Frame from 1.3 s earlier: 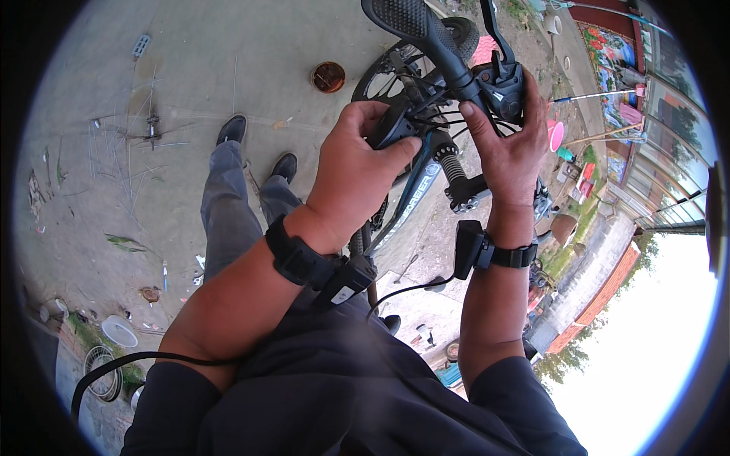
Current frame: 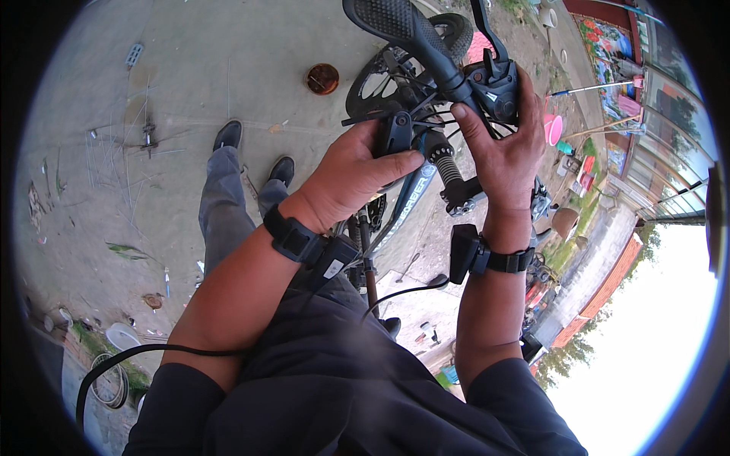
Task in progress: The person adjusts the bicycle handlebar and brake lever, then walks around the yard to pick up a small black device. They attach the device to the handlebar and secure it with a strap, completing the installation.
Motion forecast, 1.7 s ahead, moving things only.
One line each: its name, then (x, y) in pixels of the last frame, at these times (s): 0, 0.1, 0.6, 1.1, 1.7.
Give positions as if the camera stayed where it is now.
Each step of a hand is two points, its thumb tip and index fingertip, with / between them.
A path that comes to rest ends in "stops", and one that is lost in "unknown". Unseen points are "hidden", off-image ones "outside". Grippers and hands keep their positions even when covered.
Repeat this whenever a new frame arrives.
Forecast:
small black device with strap: (395, 132) (395, 133) (386, 119) (386, 128) (380, 128)
left hand: (418, 156)/(416, 130) (421, 154)/(410, 119) (408, 157)/(398, 116) (397, 150)/(379, 120) (399, 156)/(393, 133)

